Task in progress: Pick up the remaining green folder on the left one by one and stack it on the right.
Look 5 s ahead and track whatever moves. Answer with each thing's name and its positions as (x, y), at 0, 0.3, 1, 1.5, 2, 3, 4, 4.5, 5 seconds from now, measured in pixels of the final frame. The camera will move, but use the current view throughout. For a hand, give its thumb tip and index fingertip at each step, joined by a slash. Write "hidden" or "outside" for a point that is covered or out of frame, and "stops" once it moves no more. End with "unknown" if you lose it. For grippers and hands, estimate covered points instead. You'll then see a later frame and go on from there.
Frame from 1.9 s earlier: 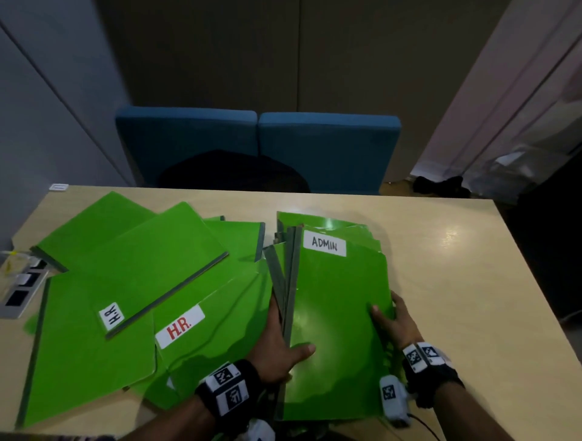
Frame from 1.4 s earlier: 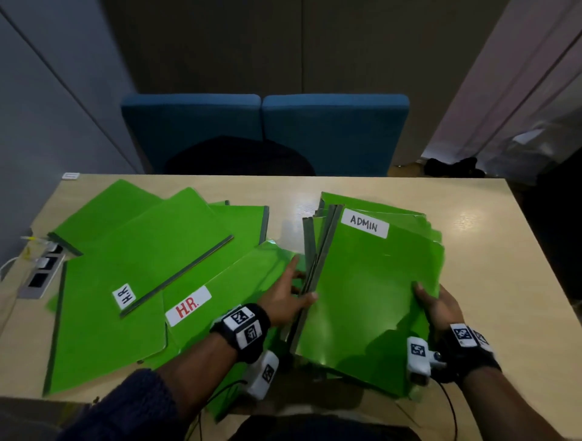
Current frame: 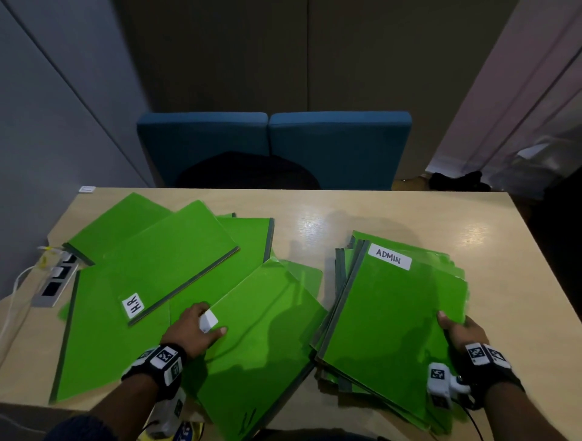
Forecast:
stack of green folders with ADMIN label: (396, 329) (404, 336) (457, 365) (466, 375) (472, 379) (357, 325) stops
green folder with red H.R. label: (255, 346) (267, 350) (326, 374) (342, 384) (347, 317) (124, 205) (169, 247) (174, 246) (163, 249)
left hand: (227, 329)/(207, 305) (239, 329)/(219, 312) (298, 339)/(278, 309) (314, 329)/(299, 307) (295, 260)/(297, 241) (78, 182)/(65, 166) (198, 289)/(207, 255) (201, 285)/(208, 254) (196, 280)/(188, 263)
right hand: (438, 312)/(445, 317) (449, 320)/(454, 323) (510, 348)/(512, 349) (524, 361)/(525, 362) (529, 364)/(528, 363) (397, 303)/(398, 310) stops

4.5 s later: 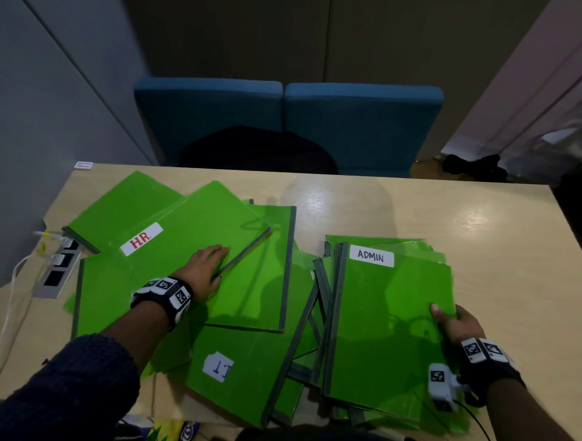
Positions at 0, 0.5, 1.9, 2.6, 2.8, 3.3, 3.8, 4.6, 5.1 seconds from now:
stack of green folders with ADMIN label: (389, 329) (390, 328) (429, 312) (402, 336) (397, 333) (398, 337) (392, 338) (394, 339) (393, 333)
green folder with red H.R. label: (193, 241) (180, 244) (359, 337) (385, 337) (391, 339) (395, 340) (389, 336) (391, 338) (391, 332)
plain green folder with grey spine: (107, 296) (107, 296) (107, 296) (107, 296) (107, 296) (107, 296) (107, 296) (136, 299) (144, 294)
plain green folder with grey spine: (247, 280) (247, 280) (247, 280) (247, 280) (247, 280) (247, 280) (253, 282) (256, 289) (256, 289)
left hand: (219, 280)/(226, 246) (213, 274)/(203, 254) (276, 332)/(325, 316) (339, 293)/(326, 264) (352, 309)/(323, 277) (346, 305)/(324, 265) (293, 339)/(269, 300) (126, 368)/(109, 383) (108, 363)/(99, 378)
right hand: (432, 304)/(434, 308) (432, 305)/(434, 309) (430, 303)/(432, 309) (441, 298)/(435, 309) (441, 298)/(436, 314) (430, 309)/(436, 311) (434, 310)/(440, 316) (437, 314)/(445, 322) (434, 310)/(442, 320)

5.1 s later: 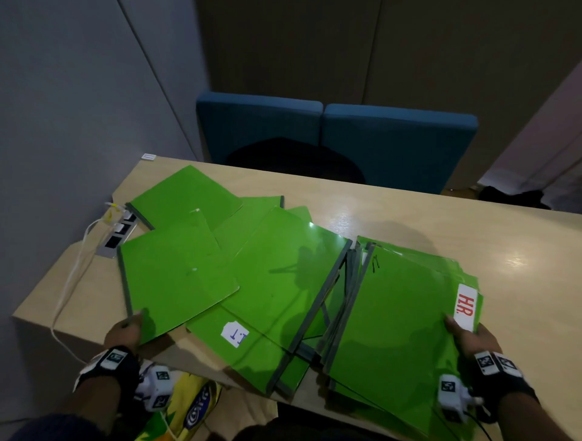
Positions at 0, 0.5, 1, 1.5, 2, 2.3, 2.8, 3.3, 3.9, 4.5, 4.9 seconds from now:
stack of green folders with ADMIN label: (402, 335) (401, 334) (402, 339) (400, 337) (399, 338) (400, 337) (416, 352) (406, 351) (410, 341) (403, 339) (405, 338)
green folder with red H.R. label: (400, 334) (400, 334) (401, 337) (398, 335) (398, 336) (398, 335) (432, 375) (419, 390) hidden hidden hidden
plain green folder with grey spine: (177, 273) (241, 263) (269, 265) (273, 267) (270, 258) (271, 219) (373, 311) (383, 302) (416, 333) (405, 331) (408, 330)
plain green folder with grey spine: (277, 275) (277, 275) (277, 275) (313, 292) (266, 261) (264, 222) (361, 316) (371, 309) hidden hidden hidden
plain green folder with grey spine: (241, 221) (241, 221) (241, 221) (241, 221) (241, 221) (241, 221) (241, 221) (241, 221) (241, 221) (283, 244) (285, 270)
green folder with I.T label: (250, 347) (250, 347) (250, 347) (250, 347) (250, 347) (250, 347) (250, 347) (250, 347) (250, 347) (250, 347) (258, 335)
left hand: (145, 314)/(135, 328) (275, 304)/(277, 323) (305, 322)/(281, 286) (311, 324)/(296, 287) (275, 308)/(285, 272) (234, 260)/(259, 229) (304, 308)/(327, 304) (337, 283)/(311, 270) (369, 296)/(363, 272) (293, 299)/(273, 274) (309, 338)/(292, 289)
right hand: (445, 316)/(454, 329) (446, 318)/(455, 328) (447, 318)/(453, 327) (446, 318)/(452, 325) (444, 317)/(453, 325) (444, 317)/(451, 324) (475, 313)/(461, 326) (465, 313)/(456, 325) (458, 310)/(453, 318) (453, 307)/(454, 323) (452, 306)/(453, 325)

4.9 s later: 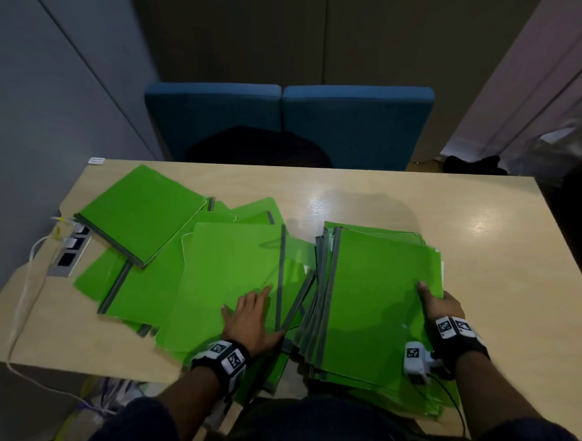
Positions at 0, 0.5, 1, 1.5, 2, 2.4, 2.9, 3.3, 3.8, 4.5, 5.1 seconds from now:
plain green folder with grey spine: (380, 309) (381, 309) (380, 310) (379, 310) (392, 357) (405, 360) hidden hidden hidden hidden hidden
plain green folder with grey spine: (229, 282) (234, 315) (230, 328) (264, 260) (382, 291) (400, 279) (456, 298) (416, 308) (404, 311) (400, 321) (388, 327)
green folder with I.T label: (227, 341) (235, 317) (230, 311) (258, 251) (366, 287) (370, 282) hidden hidden hidden hidden hidden
green folder with black scribble: (247, 215) (247, 215) (247, 215) (247, 215) (247, 215) (247, 215) (247, 215) (266, 279) (231, 303) (221, 351) (207, 345)
left hand: (286, 331)/(265, 285) (284, 352)/(278, 304) (265, 341)/(268, 301) (237, 276)/(267, 244) (266, 299)/(279, 263) (302, 273)/(284, 248) (338, 287)/(325, 268) (293, 306)/(274, 271) (273, 304)/(266, 276) (232, 280)/(219, 280) (165, 281)/(161, 301)
right hand: (420, 280)/(423, 297) (420, 281)/(423, 297) (421, 282)/(424, 296) (420, 281)/(426, 296) (437, 282)/(432, 295) (436, 282)/(430, 293) (429, 278)/(425, 293) (422, 280)/(424, 293) (424, 278)/(423, 292) (430, 284)/(432, 305) (431, 279)/(433, 305)

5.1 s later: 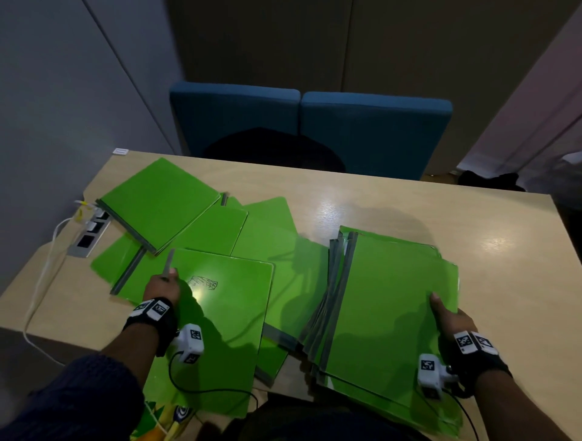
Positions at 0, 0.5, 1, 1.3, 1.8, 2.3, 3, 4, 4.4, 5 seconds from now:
stack of green folders with ADMIN label: (389, 326) (362, 286) (313, 289) (313, 286) (311, 288) (309, 286) (310, 283) (355, 291) (356, 305) (358, 304)
plain green folder with grey spine: (387, 318) (358, 283) (310, 281) (310, 281) (309, 283) (308, 281) (309, 280) (352, 288) (355, 301) (357, 301)
green folder with black scribble: (211, 329) (175, 325) (147, 259) (159, 235) (174, 227) (165, 220) (168, 205) (183, 264) (195, 267) (198, 264)
plain green folder with grey spine: (195, 241) (195, 241) (152, 201) (146, 222) (162, 201) hidden hidden hidden hidden hidden
plain green folder with grey spine: (159, 204) (159, 204) (159, 204) (159, 204) (159, 204) (159, 204) (152, 177) (202, 207) (201, 201) (204, 200)
left hand: (175, 268)/(170, 287) (155, 266)/(151, 284) (86, 244)/(95, 266) (122, 225)/(123, 246) (158, 230)/(142, 242) (150, 228)/(139, 237) (152, 231)/(147, 211) (178, 251)/(162, 246) (189, 249)/(165, 246) (189, 249)/(167, 244)
right hand: (436, 287)/(436, 315) (403, 257)/(403, 266) (348, 249)/(353, 266) (348, 254)/(356, 270) (347, 253)/(355, 269) (341, 248)/(355, 270) (340, 245)/(353, 267) (398, 263)/(403, 284) (404, 281)/(410, 312) (405, 286)/(413, 311)

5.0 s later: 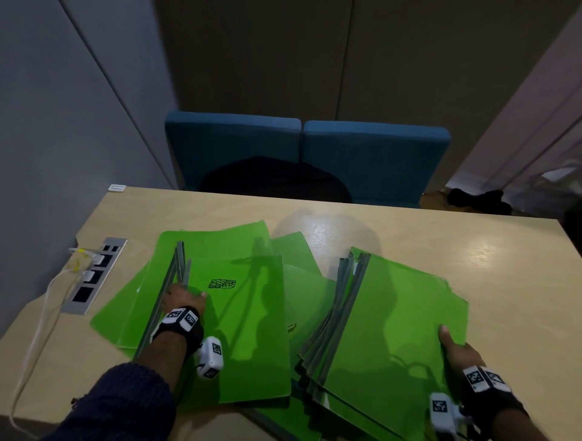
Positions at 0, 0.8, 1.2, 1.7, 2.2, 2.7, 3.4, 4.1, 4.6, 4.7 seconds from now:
green folder with black scribble: (234, 327) (246, 299) (240, 287) (242, 280) (317, 287) (391, 356) (395, 355) (393, 351) (382, 351) (383, 352)
plain green folder with grey spine: hidden (249, 304) (243, 293) (244, 289) hidden hidden hidden hidden hidden hidden
plain green folder with grey spine: (223, 244) (215, 340) (215, 340) (215, 340) (215, 340) (215, 340) (236, 311) (209, 314) (246, 270) (268, 259)
plain green folder with grey spine: (162, 305) (171, 294) (171, 294) (171, 294) (171, 294) (171, 294) (168, 328) (205, 315) (241, 269) (263, 258)
left hand: (204, 296)/(178, 292) (226, 266)/(181, 272) (218, 254)/(198, 277) (220, 244)/(189, 244) (289, 244)/(271, 236) (352, 325)/(336, 288) (217, 357)/(178, 337) (180, 360)/(136, 342) (197, 285)/(194, 292) (212, 273)/(210, 278)
right hand: (444, 327)/(452, 351) (440, 317)/(456, 352) (439, 317)/(446, 351) (440, 320)/(445, 348) (439, 325)/(440, 346) (436, 330)/(437, 342) (442, 332)/(455, 348) (435, 329)/(457, 351) (432, 328)/(440, 345) (432, 326)/(441, 344)

